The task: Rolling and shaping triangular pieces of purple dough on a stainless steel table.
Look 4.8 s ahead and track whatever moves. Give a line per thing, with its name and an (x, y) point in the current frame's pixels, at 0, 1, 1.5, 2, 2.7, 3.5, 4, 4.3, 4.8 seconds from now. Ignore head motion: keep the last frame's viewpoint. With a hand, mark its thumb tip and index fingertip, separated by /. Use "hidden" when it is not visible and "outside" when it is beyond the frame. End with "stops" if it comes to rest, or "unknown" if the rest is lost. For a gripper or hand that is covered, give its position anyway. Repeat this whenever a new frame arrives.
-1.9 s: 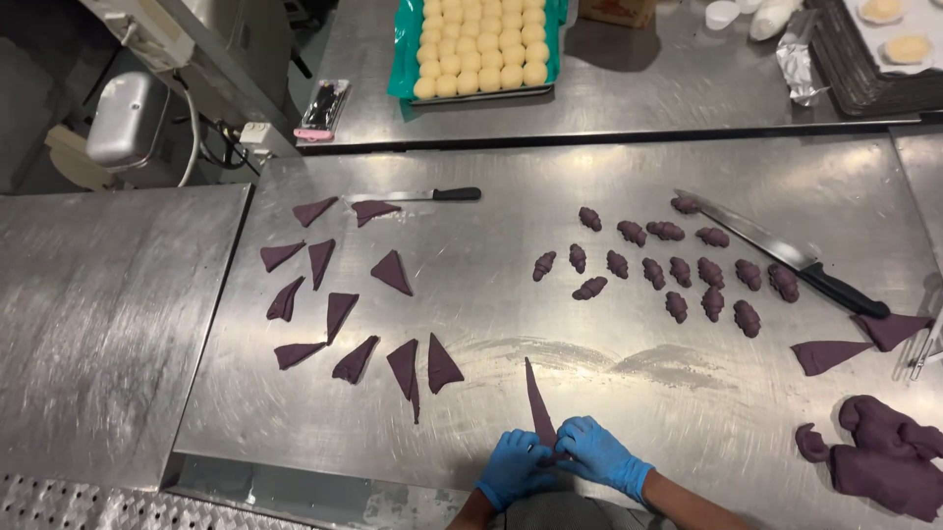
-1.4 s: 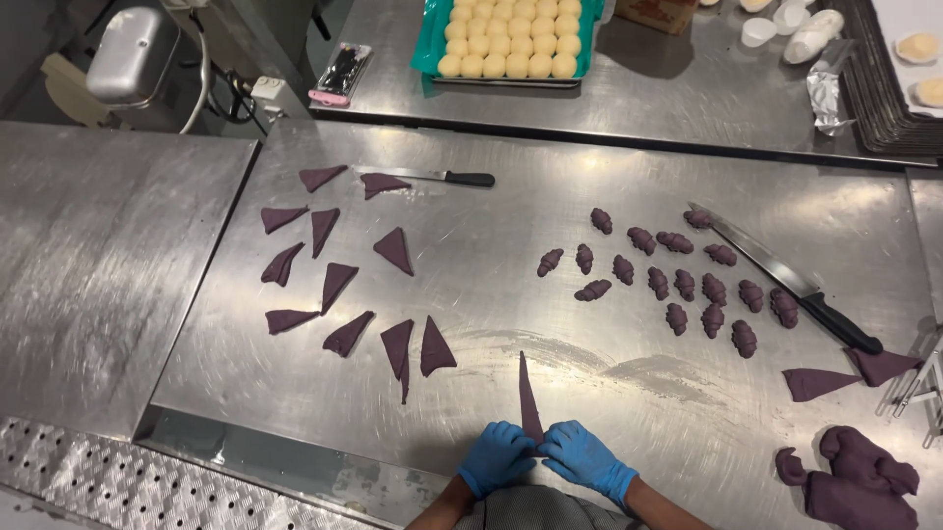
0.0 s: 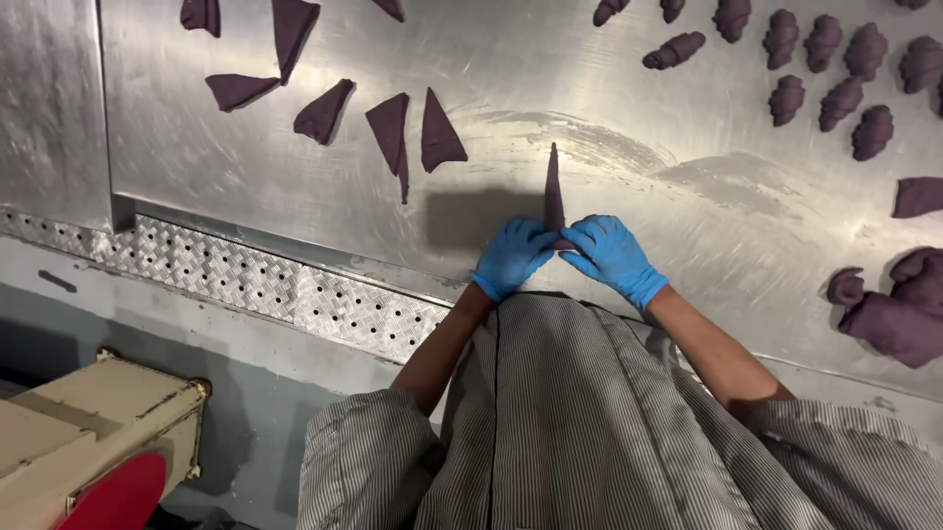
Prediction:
purple dough piece: (554, 206) (547, 193) (610, 209) (730, 217) (759, 240) (733, 231) (750, 228) (790, 230) (767, 184)
left hand: (551, 254)/(555, 235) (560, 226)/(564, 195) (601, 232)/(598, 195) (661, 197)/(684, 162) (696, 224)/(721, 162) (681, 208)/(709, 156) (683, 199)/(722, 157) (709, 204)/(752, 177) (701, 177)/(720, 176)
right hand: (564, 255)/(566, 235) (560, 229)/(565, 202) (610, 205)/(618, 130) (714, 216)/(727, 115) (749, 225)/(768, 131) (732, 216)/(747, 132) (753, 206)/(762, 132) (773, 203)/(780, 140) (780, 185)/(805, 137)

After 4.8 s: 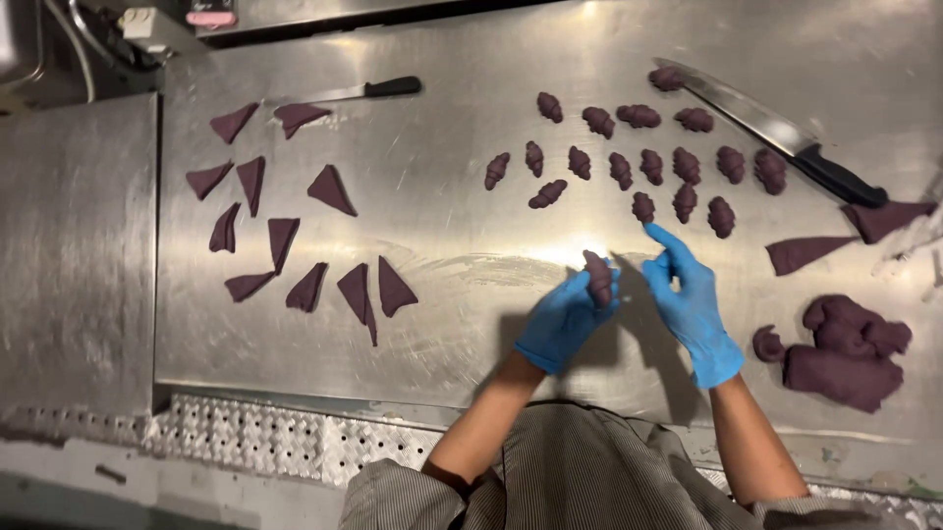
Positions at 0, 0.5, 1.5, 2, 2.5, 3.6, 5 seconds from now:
purple dough piece: (598, 278) (423, 176) (440, 135) stops
purple dough triangle: (803, 252) (803, 252) (798, 184) (587, 272) (535, 330) (510, 329) (509, 314)
left hand: (581, 277)/(598, 273) (426, 181)/(415, 169) (524, 264)/(521, 244) (586, 283)/(606, 281) (546, 324)/(553, 318) (529, 394)/(517, 359) (538, 397)/(522, 350)
right hand: (645, 270)/(648, 232) (725, 284)/(727, 300) (824, 181)/(814, 197) (622, 271)/(619, 271) (560, 297)/(528, 319) (514, 312)/(510, 307) (507, 249)/(502, 251)

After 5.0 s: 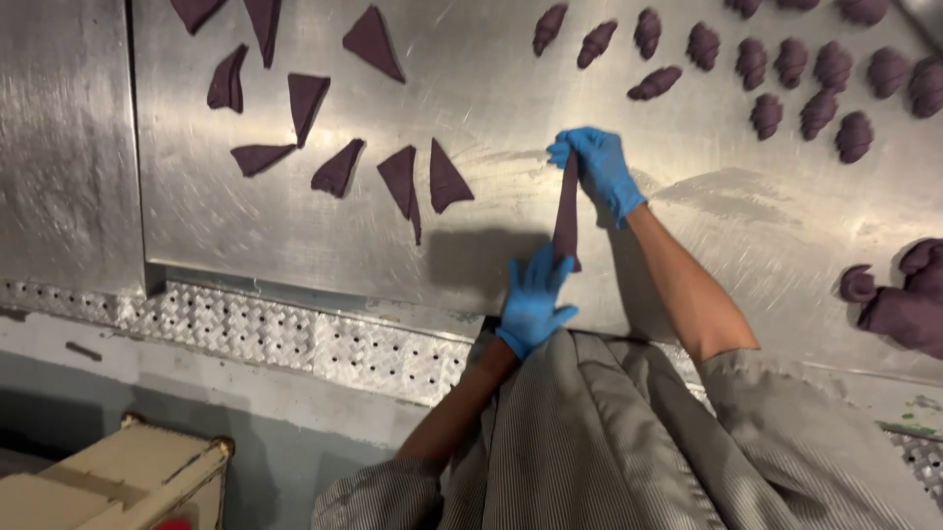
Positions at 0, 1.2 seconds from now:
left hand: (573, 310)/(567, 259) (537, 254)/(544, 250)
right hand: (569, 136)/(561, 137) (581, 261)/(579, 250)

